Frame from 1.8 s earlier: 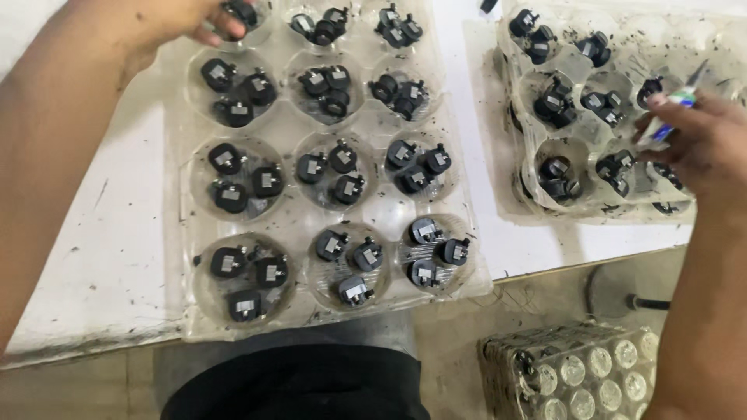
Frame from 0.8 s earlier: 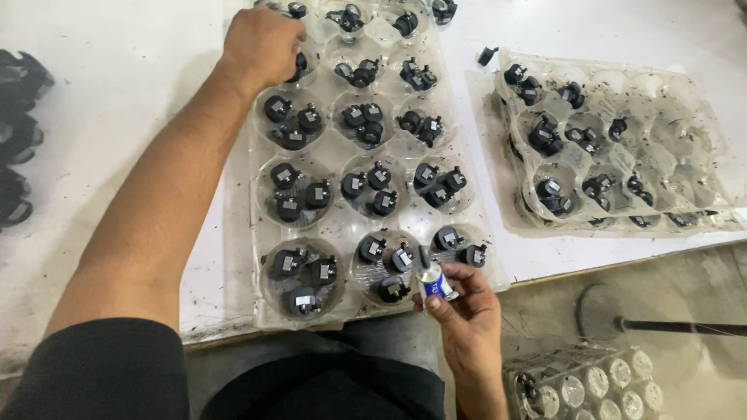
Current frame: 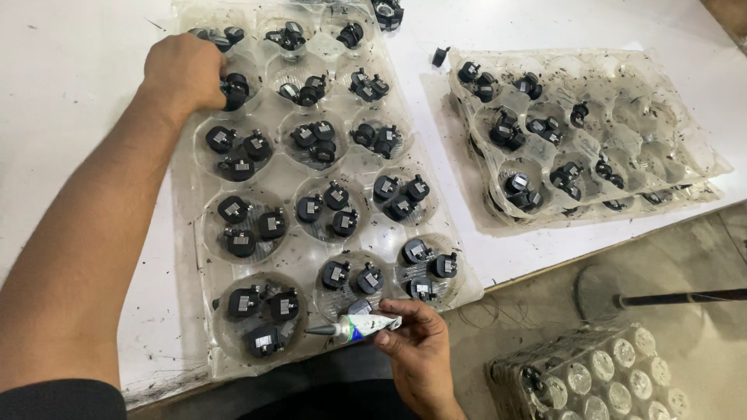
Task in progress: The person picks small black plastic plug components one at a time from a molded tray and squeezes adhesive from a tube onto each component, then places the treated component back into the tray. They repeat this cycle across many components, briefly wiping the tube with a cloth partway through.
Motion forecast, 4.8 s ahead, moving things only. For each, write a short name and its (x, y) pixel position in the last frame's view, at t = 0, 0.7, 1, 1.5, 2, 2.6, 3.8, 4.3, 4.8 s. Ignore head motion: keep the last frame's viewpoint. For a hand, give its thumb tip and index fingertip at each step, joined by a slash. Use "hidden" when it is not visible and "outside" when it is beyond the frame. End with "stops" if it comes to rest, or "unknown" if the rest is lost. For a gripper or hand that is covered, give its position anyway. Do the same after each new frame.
white adhesive tube with dark nozzle: (360, 327) (357, 282) (344, 289) (345, 292) (343, 294) (339, 282) (389, 271) (392, 274) (388, 270)
small black plug component: hidden (214, 241) (216, 262) (220, 272) (221, 269) (242, 272) (170, 107) hidden hidden
left hand: (219, 97)/(228, 73) (264, 258)/(244, 210) (260, 282)/(250, 231) (269, 291)/(260, 242) (271, 290)/(257, 240) (277, 287)/(286, 250) (211, 120)/(192, 91) unknown
right hand: (381, 334)/(389, 305) (375, 291)/(399, 293) (361, 294)/(384, 303) (365, 299)/(377, 305) (362, 299)/(377, 312) (353, 293)/(387, 305) (404, 281)/(440, 291) (405, 287)/(434, 292) (401, 282)/(425, 284)

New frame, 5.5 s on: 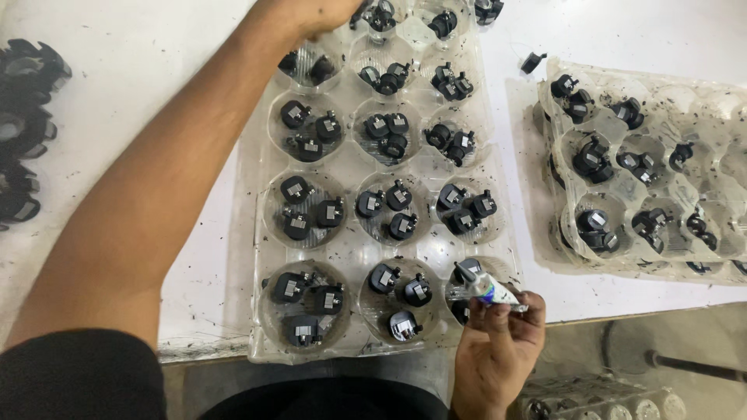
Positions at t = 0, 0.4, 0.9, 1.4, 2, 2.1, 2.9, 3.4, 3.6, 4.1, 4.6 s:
white adhesive tube with dark nozzle: (488, 289) (461, 282) (395, 307) (377, 307) (378, 309) (379, 310) (396, 302) (398, 296) (433, 292) (422, 302) (437, 291)
small black plug component: hidden (311, 170) (309, 250) (310, 255) (307, 255) (305, 254) (335, 274) (323, 273) (320, 218) (299, 55) (308, 71)
left hand: (364, 26)/(359, 19) (328, 190)/(300, 154) (313, 276)/(302, 224) (305, 284)/(309, 231) (315, 284)/(312, 232) (314, 283)/(311, 231) (332, 289)/(346, 255) (324, 281)/(344, 248) (322, 236)/(321, 196) (284, 61)/(314, 39) (287, 72)/(316, 61)
right hand: (503, 311)/(521, 301) (470, 304)/(503, 307) (404, 317)/(446, 340) (390, 319)/(419, 342) (393, 321)/(417, 345) (394, 322)/(418, 345) (403, 313)/(437, 335) (411, 307)/(447, 325) (436, 308)/(480, 327) (427, 315)/(463, 329) (442, 305)/(475, 320)

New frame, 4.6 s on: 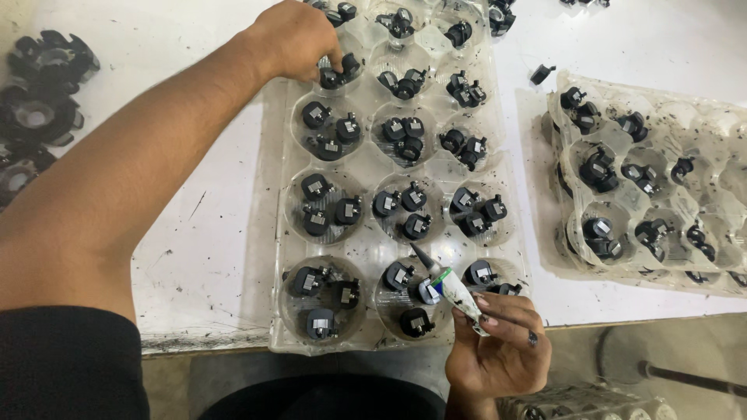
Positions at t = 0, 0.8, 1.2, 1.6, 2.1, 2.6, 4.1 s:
white adhesive tube with dark nozzle: (455, 291) (471, 285) (463, 276) (435, 297) (424, 303) stops
small black plug component: (350, 65) (347, 82) (345, 94) (345, 244) (354, 250) (356, 255) (367, 273)
left hand: (309, 77)/(337, 67) (360, 61)/(351, 30) (355, 115)/(336, 83) (355, 268)/(348, 220) (356, 275)/(359, 225) (356, 281)/(362, 231) (355, 286)/(375, 256)
right hand: (460, 304)/(492, 320) (480, 303)/(505, 306) (477, 293)/(501, 278) (439, 313)/(469, 331) (434, 316)/(454, 343) (436, 318)/(451, 342) (437, 314)/(460, 340)

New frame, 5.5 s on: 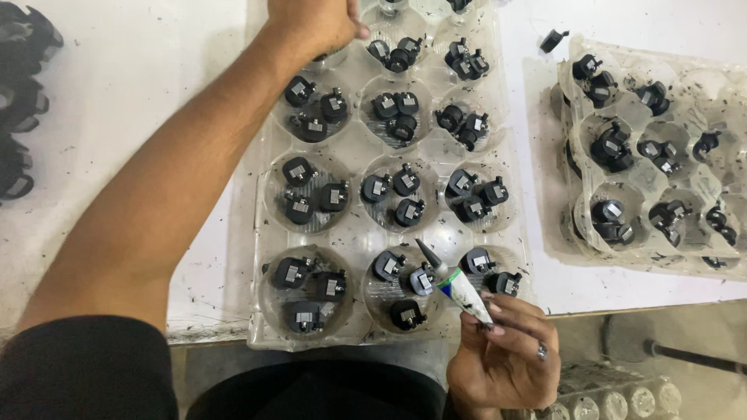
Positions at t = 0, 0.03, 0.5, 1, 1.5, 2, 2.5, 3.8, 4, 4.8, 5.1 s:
white adhesive tube with dark nozzle: (462, 292) (465, 292) (485, 291) (473, 299) (436, 323) (425, 324) (423, 326) (428, 319) (464, 323) (509, 318) (510, 321)
small black plug component: (384, 105) (384, 105) (378, 140) (368, 193) (355, 260) (351, 266) (348, 261) (360, 282) (369, 231) hidden hidden
left hand: (378, 38)/(353, 16) (379, 56)/(360, 32) (379, 114)/(382, 89) (383, 223)/(381, 163) (356, 288)/(356, 235) (349, 294)/(357, 244) (351, 294)/(353, 240) (348, 290)/(379, 267) (364, 258)/(369, 218) (367, 99)/(371, 85) (394, 116)/(407, 107)
right hand: (470, 309)/(497, 327) (473, 309)/(502, 328) (496, 309)/(527, 305) (479, 311)/(520, 324) (445, 331)/(477, 359) (442, 339)/(465, 359) (441, 341)/(463, 362) (439, 325)/(475, 349) (479, 337)/(515, 359) (524, 332)/(562, 357) (523, 332)/(558, 359)

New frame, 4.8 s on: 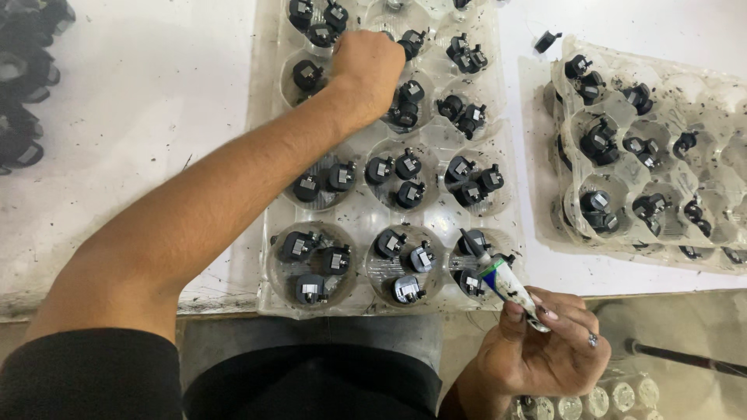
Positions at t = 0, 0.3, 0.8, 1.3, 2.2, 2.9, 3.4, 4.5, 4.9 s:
white adhesive tube with dark nozzle: (505, 283) (506, 287) (531, 302) (466, 256) (425, 286) (425, 285) (425, 280) (456, 276) (472, 282)
small black plug component: (404, 114) (404, 114) (384, 133) (354, 161) (345, 226) (345, 227) (348, 237) (352, 229) (394, 111)
left hand: (371, 88)/(376, 75) (397, 104)/(411, 95) (422, 104)/(433, 98) (366, 159)/(375, 139) (357, 253)/(363, 196) (355, 258)/(364, 200) (363, 266)/(367, 216) (358, 244)/(371, 211) (384, 126)/(400, 97)
right hand: (520, 295)/(553, 317) (518, 296)/(550, 320) (545, 326)/(568, 349) (474, 269)/(506, 276) (434, 300)/(458, 313) (436, 295)/(458, 312) (436, 293)/(463, 308) (463, 290)/(495, 304) (482, 295)/(517, 310)

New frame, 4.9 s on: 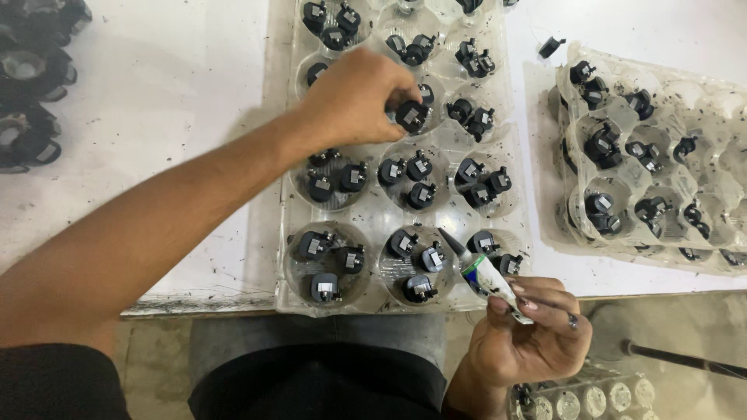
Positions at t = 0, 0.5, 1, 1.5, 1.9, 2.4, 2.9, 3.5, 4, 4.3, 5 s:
white adhesive tube with dark nozzle: (488, 280) (482, 276) (481, 276) (490, 268) (470, 278) (437, 300) (432, 296) (435, 299) (437, 289) (437, 289) (429, 288)
small black plug component: (424, 93) (434, 80) (446, 66) (459, 49) (365, 191) (363, 242) (362, 243) (360, 243) (366, 247) (379, 258) (367, 259)
left hand: (399, 129)/(415, 101) (401, 130)/(423, 111) (424, 90)/(426, 71) (465, 74)/(469, 25) (375, 218)/(372, 158) (355, 266)/(368, 212) (365, 272)/(373, 217) (367, 272)/(373, 218) (375, 266)/(377, 224) (374, 271)/(387, 239) (353, 264)/(382, 245)
right hand: (498, 293)/(531, 307) (493, 284)/(519, 300) (496, 285)/(518, 298) (498, 280)/(522, 277) (482, 293)/(505, 297) (443, 311)/(485, 331) (442, 301)/(481, 326) (444, 304)/(485, 328) (446, 298)/(488, 321) (445, 299)/(491, 321) (440, 295)/(480, 318)

